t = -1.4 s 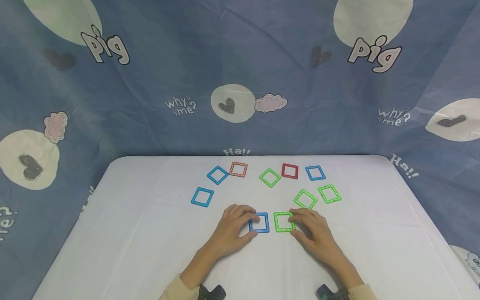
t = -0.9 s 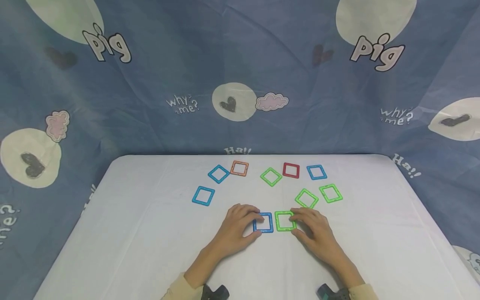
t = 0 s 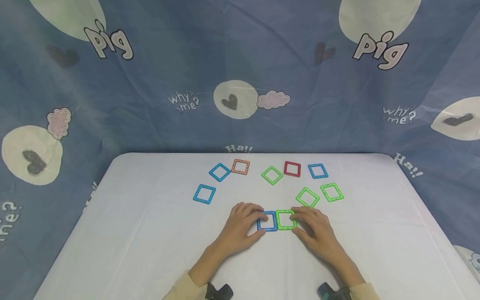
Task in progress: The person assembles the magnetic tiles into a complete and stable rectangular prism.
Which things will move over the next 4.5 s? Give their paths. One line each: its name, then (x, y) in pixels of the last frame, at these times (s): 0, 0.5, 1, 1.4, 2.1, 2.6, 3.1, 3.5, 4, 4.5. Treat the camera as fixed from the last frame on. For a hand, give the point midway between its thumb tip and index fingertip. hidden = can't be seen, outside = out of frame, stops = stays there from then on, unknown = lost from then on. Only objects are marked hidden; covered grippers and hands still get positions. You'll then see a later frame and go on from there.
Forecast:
left hand: (259, 223) (259, 224) (259, 223) (260, 222) (256, 211) (256, 201) (251, 191) (249, 185) (249, 181) (248, 178)

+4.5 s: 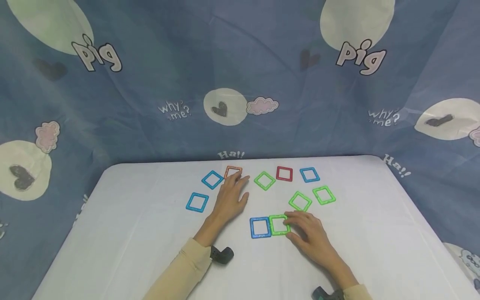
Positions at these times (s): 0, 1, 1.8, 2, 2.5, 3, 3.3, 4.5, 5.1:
orange square magnetic tile: (233, 173) (233, 174) (235, 177) (235, 178) (236, 178) (236, 175) (235, 176) (236, 183) (239, 185)
left hand: (241, 183) (237, 183) (235, 183) (236, 184) (236, 182) (234, 176) (234, 175) (236, 183) (238, 188)

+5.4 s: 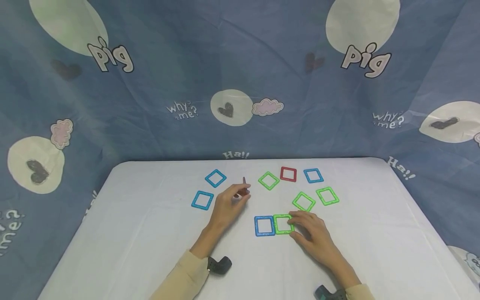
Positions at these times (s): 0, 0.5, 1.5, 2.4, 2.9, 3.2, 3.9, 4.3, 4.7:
orange square magnetic tile: (244, 187) (245, 195) (246, 207) (249, 216) (252, 220) (253, 220) (253, 219) stops
left hand: (243, 190) (243, 199) (244, 213) (247, 223) (249, 227) (249, 228) (250, 224) (247, 222) (248, 219)

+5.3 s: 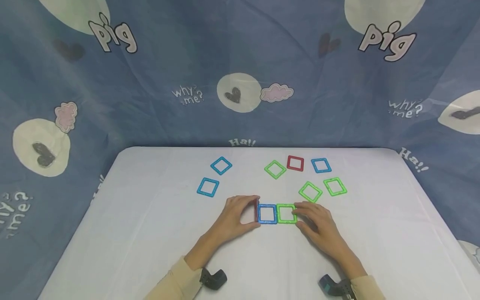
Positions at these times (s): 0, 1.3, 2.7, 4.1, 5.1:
green square magnetic tile: (311, 193) (311, 193) (310, 193) (319, 199) (318, 198)
right hand: (287, 216) (292, 214) (306, 204) (319, 201) (321, 196)

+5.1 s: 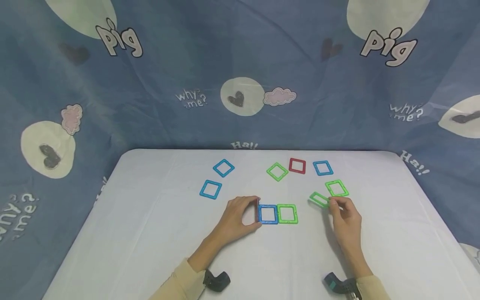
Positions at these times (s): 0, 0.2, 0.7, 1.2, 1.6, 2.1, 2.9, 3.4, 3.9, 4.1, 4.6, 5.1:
green square magnetic tile: (320, 200) (319, 198) (311, 188) (305, 188) (300, 190) (295, 193) (290, 196) (287, 200) (286, 200) (286, 200) (285, 200) (279, 199)
right hand: (323, 199) (322, 197) (314, 187) (307, 186) (302, 188) (297, 190) (291, 193) (287, 195) (287, 195) (286, 195) (285, 193) (279, 195)

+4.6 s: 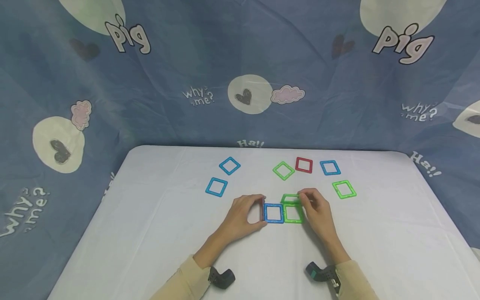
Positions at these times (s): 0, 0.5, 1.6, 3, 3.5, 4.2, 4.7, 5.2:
green square magnetic tile: (291, 199) (286, 198) (280, 198) (276, 200) (276, 201) (275, 198) (273, 196) hidden
right hand: (291, 193) (285, 194) (280, 195) (276, 196) (274, 196) (278, 193) (287, 192) (305, 187)

